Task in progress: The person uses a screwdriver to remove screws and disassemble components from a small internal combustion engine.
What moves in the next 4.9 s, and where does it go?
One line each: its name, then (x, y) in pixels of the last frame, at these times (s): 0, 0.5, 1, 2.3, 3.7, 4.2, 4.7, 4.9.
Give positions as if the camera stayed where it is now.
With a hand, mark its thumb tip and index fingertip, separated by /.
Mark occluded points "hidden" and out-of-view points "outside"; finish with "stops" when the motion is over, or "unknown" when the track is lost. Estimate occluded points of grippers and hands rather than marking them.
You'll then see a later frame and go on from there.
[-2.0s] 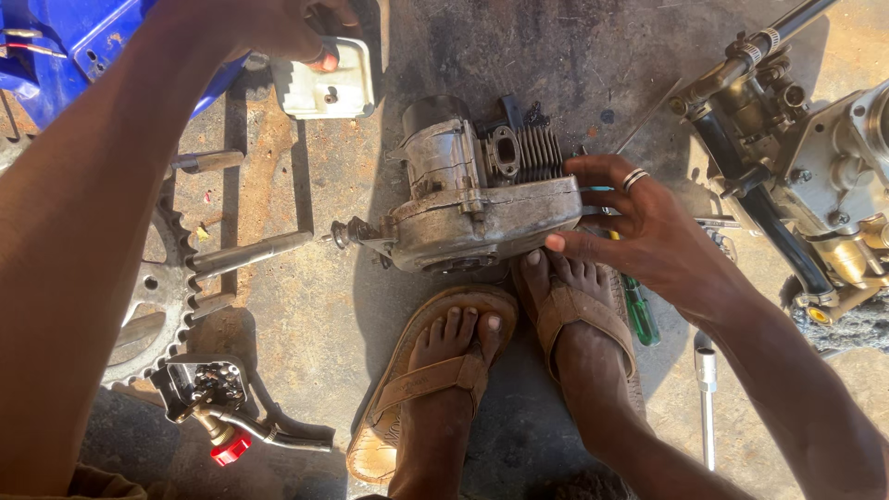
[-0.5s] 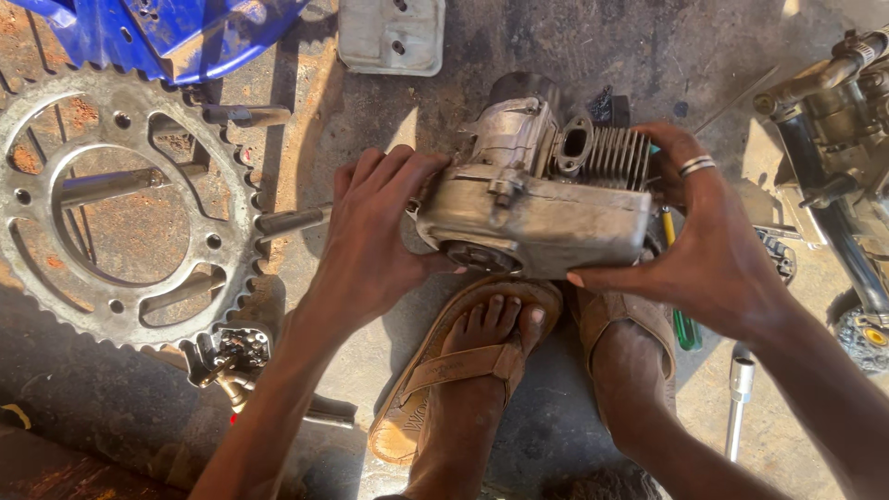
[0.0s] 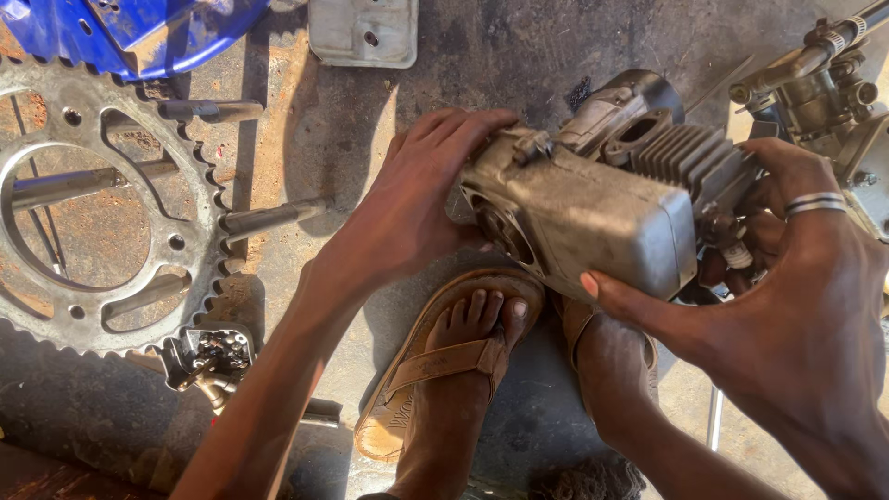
small metal combustion engine: (604, 194) (598, 152) (582, 154) (588, 163) (452, 176) (478, 183) (492, 185) (490, 187)
teal T-handle screwdriver: (662, 128) (662, 128) (662, 128) (662, 128) (662, 128) (662, 128) (662, 128) (639, 122)
left hand: (501, 260)/(517, 112) (620, 238)/(674, 96) (523, 152)/(571, 89) (481, 96)/(553, 101) (311, 32)/(382, 62) (461, 35)/(487, 68) (462, 23)/(487, 76) (460, 32)/(459, 39)
right hand: (612, 293)/(733, 151) (728, 103)/(678, 141) (709, 136)/(660, 146) (634, 245)/(613, 127) (552, 261)/(555, 171) (558, 218)/(553, 212) (679, 180)/(688, 154) (633, 187)/(651, 111)

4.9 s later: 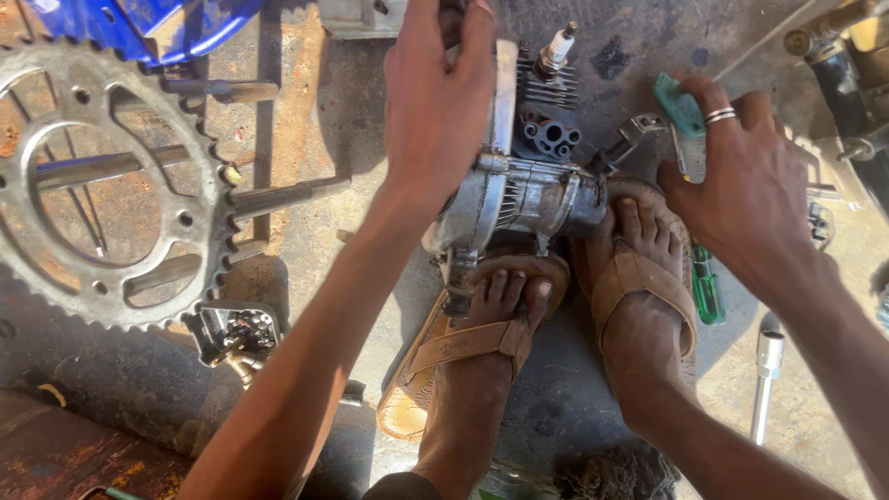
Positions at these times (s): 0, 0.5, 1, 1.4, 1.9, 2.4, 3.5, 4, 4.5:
small metal combustion engine: (514, 169) (552, 170) (556, 174) (553, 178) (545, 173) (549, 177) (555, 176) (550, 170) (551, 178)
teal T-handle screwdriver: (681, 101) (763, 104) (820, 128) (815, 70) (799, 45) (799, 43) (730, 79) (741, 81) (596, 151)
left hand: (483, 3)/(483, 13) (541, 80)/(531, 14) (538, 79)/(528, 28) (537, 80)/(528, 25) (528, 73)/(524, 17) (539, 88)/(528, 29) (540, 88)/(539, 11) (530, 86)/(536, 31) (536, 99)/(542, 21)
right hand: (672, 173)/(695, 88) (762, 118)/(791, 94) (746, 124)/(742, 161) (736, 79)/(728, 121) (752, 41)/(749, 89) (752, 73)/(755, 89) (708, 82)/(742, 89) (697, 85)/(715, 83) (625, 135)/(640, 127)

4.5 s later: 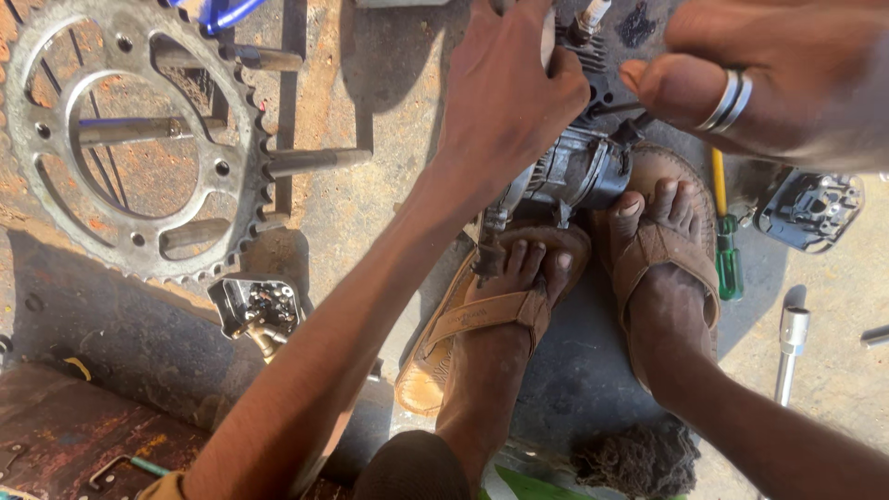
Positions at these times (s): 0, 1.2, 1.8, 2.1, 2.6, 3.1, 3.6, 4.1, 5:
small metal combustion engine: (569, 146) (569, 147) (574, 146) (574, 147) (594, 176) stops
teal T-handle screwdriver: (622, 107) (750, 109) (769, 95) (799, 88) (777, 93) (772, 99) (741, 94) (757, 107) (713, 86)
left hand: (556, 64)/outside (566, 41)/(558, 10) (576, 34)/(564, 5) (573, 19)/(560, 4) (640, 132)/(701, 77) (666, 92)/(680, 90) (676, 119)/(670, 95) (657, 104)/(706, 88) (686, 113)/(698, 86)
right hand: (651, 94)/(665, 85) (687, 129)/(693, 102) (674, 190)/(667, 116) (729, 129)/(733, 112) (736, 157)/(768, 119) (626, 238)/(623, 187) (624, 240)/(627, 189) (624, 243)/(628, 190) (617, 232)/(626, 193)

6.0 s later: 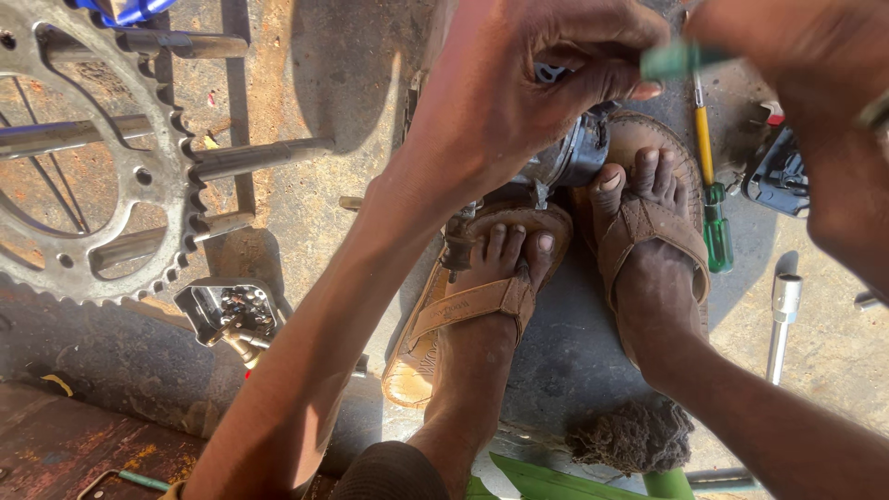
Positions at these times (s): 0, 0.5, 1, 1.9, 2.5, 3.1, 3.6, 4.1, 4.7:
teal T-handle screwdriver: (678, 61) (685, 91) (715, 74) (694, 90) (741, 68) (741, 47) (753, 67) (746, 50) (735, 66)
left hand: (634, 63)/(657, 42) (633, 88)/(647, 54) (644, 79)/(656, 37) (636, 91)/(640, 55) (637, 85)/(640, 49) (629, 89)/(626, 54) (636, 88)/(637, 49) (607, 71)/(676, 50) (648, 83)/(648, 55)

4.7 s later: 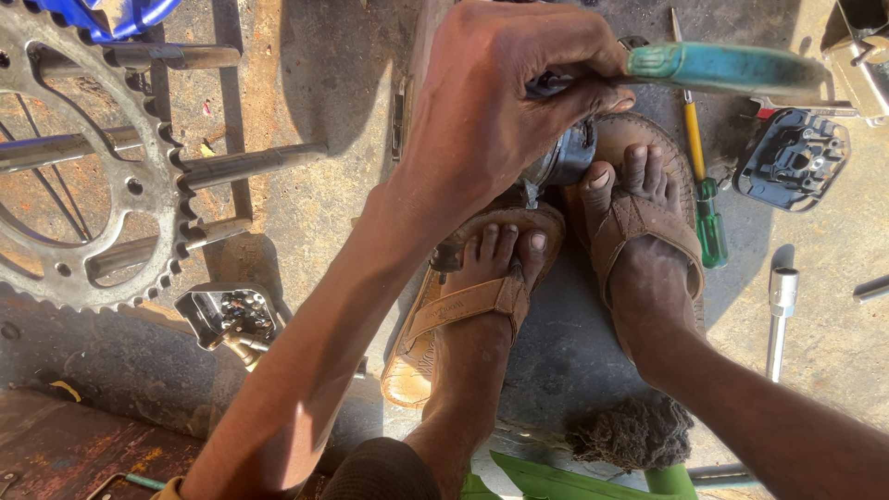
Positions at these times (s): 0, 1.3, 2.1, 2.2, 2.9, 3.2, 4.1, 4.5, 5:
small metal combustion engine: (560, 153) (560, 153) (560, 153) (560, 153) (551, 142) (555, 144) (532, 120) (525, 119) (523, 121)
teal T-handle screwdriver: (708, 67) (721, 82) (758, 80) (725, 96) (729, 83) (788, 94) outside outside outside
left hand: (626, 86)/(623, 59) (634, 97)/(625, 74) (627, 93)/(641, 75) (593, 87)/(624, 79) (537, 73)/(565, 59) (542, 78)/(562, 69) (533, 108)/(516, 37) (530, 114)/(513, 46) (533, 115)/(514, 43)
right hand: (608, 215)/(598, 160) (596, 192)/(621, 153) (593, 196)/(610, 153) (596, 206)/(605, 156) (664, 193)/(645, 104) (688, 134)/(705, 115) (617, 48)/outside (621, 23)/outside outside

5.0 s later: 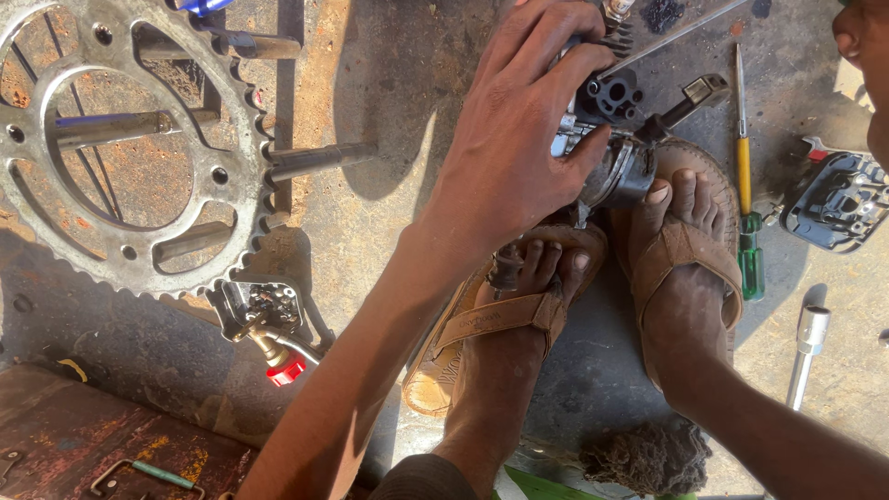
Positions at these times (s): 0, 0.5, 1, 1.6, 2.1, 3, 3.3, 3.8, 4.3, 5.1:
small metal combustion engine: (597, 139) (595, 133) (599, 128) (600, 131) (589, 157) (605, 151) (602, 206) (603, 211) (612, 216) (595, 158)
teal T-handle screwdriver: (688, 28) (721, 16) (745, 13) outside outside outside (751, 140) (779, 134) (772, 125) (843, 25)
left hand: (606, 134)/(605, 63) (604, 139)/(609, 56) (587, 124)/outside (583, 118)/outside (564, 135)/outside (584, 131)/outside (577, 202)/(613, 71) (587, 208)/(620, 89) (607, 197)/(648, 106) (740, 44)/(782, 18)
right hand: (728, 31)/outside (748, 14)/outside (717, 57)/(735, 20) outside/(714, 5) outside (741, 75)/outside (789, 163)/(708, 149) (800, 235)/(745, 161) (757, 191)/(751, 85) outside

